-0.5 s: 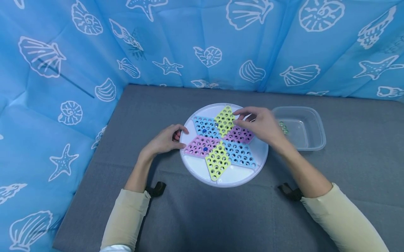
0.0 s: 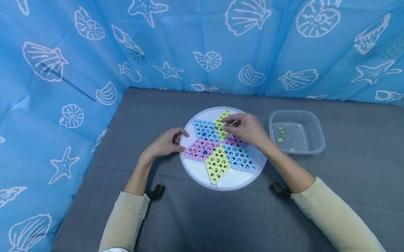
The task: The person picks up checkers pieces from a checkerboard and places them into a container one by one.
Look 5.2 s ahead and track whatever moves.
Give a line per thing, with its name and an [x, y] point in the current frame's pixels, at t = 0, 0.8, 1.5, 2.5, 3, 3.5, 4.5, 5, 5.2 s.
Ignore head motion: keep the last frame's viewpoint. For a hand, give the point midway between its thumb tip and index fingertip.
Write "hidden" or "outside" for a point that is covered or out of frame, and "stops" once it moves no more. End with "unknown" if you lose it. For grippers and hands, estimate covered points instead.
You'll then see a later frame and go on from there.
pale blue glass marble: [218, 128] [218, 128] [218, 127] [221, 125] [224, 126] [236, 122] [264, 122] [274, 122] [275, 121]
right hand: [227, 126] [221, 128] [219, 128] [223, 127] [227, 127] [238, 124] [267, 123] [276, 123] [279, 122]

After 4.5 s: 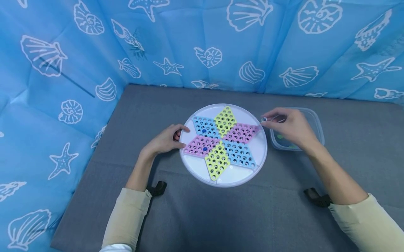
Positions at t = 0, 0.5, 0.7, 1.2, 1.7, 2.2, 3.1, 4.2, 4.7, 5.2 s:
pale blue glass marble: [264, 119] [274, 119] [276, 118] [277, 121] [277, 126] [276, 127] hidden [281, 125] stops
right hand: [267, 120] [277, 120] [279, 119] [281, 120] [281, 123] [281, 125] [280, 118] [240, 130] [225, 138] [215, 144]

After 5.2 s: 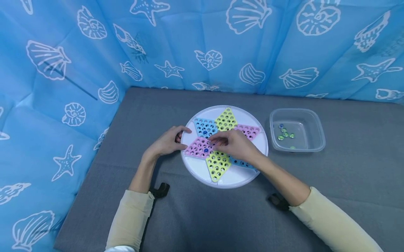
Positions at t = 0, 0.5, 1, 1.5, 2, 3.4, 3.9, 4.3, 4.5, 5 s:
dark blue glass marble: [206, 150] [206, 150] [206, 150] [207, 149] [212, 146] [248, 129] [263, 125] [276, 121] [282, 121] [283, 124]
right hand: [215, 145] [212, 149] [207, 151] [209, 151] [214, 147] [250, 131] [265, 127] [278, 122] [284, 123] [286, 124]

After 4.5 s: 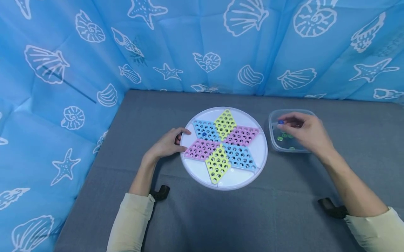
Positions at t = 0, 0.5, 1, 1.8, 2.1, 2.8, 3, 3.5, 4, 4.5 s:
dark blue glass marble: [280, 122] [282, 124] [280, 127] [277, 130] hidden hidden hidden [278, 133] stops
right hand: [283, 123] [285, 125] [282, 127] [280, 131] [280, 127] [258, 117] [247, 121] [231, 127] [220, 131] [212, 132]

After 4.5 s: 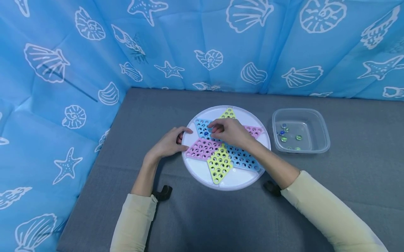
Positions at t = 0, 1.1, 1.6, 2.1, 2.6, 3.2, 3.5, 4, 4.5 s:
dark blue glass marble: [206, 134] [206, 131] [207, 131] [213, 129] [229, 122] [247, 120] [260, 121] [279, 118] [283, 119]
right hand: [214, 132] [208, 134] [210, 133] [217, 131] [233, 124] [251, 122] [264, 122] [282, 119] [287, 120]

